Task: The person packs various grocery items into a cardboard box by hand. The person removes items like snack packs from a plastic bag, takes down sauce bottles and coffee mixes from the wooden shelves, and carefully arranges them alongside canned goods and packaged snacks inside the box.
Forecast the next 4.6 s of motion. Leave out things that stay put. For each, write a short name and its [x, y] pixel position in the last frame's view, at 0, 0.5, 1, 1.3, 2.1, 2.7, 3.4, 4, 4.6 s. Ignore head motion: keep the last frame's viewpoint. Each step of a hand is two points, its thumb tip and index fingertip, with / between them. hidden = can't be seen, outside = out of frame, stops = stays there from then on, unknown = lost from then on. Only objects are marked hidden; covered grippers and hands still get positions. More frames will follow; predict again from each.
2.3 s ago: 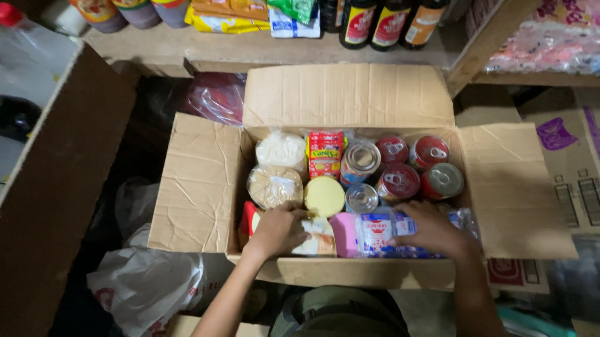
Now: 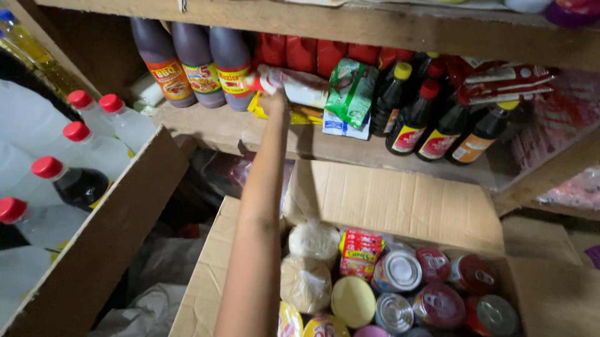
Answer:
blue and white sachet pack in clear plastic: outside outside outside outside outside [389, 335] [359, 334] [371, 336] [364, 331]
left hand: [282, 81]/[278, 82] [280, 88]/[245, 99] [276, 110]/[240, 119] [289, 141]/[256, 128] outside outside/[373, 308] [298, 317]/[309, 291] [309, 321]/[315, 290] [319, 309]/[346, 296]

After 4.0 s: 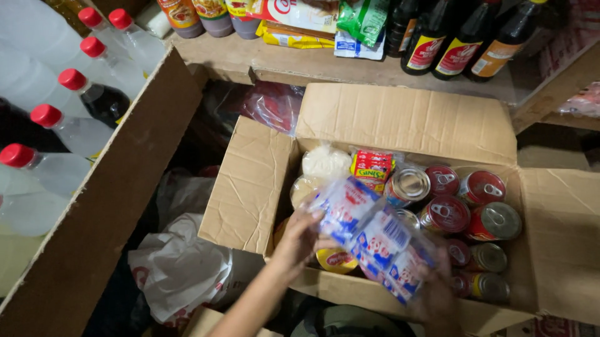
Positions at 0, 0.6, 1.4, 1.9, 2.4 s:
blue and white sachet pack in clear plastic: [375, 236] [369, 229] [245, 54] [220, 35] [213, 46]
left hand: [320, 214]/[326, 195] [329, 207]/[354, 200] [233, 35]/[226, 42] [203, 19]/[203, 44] [195, 38]/[168, 57]
right hand: [418, 270]/[420, 232] [385, 266]/[415, 236] [384, 263]/[385, 254] unknown

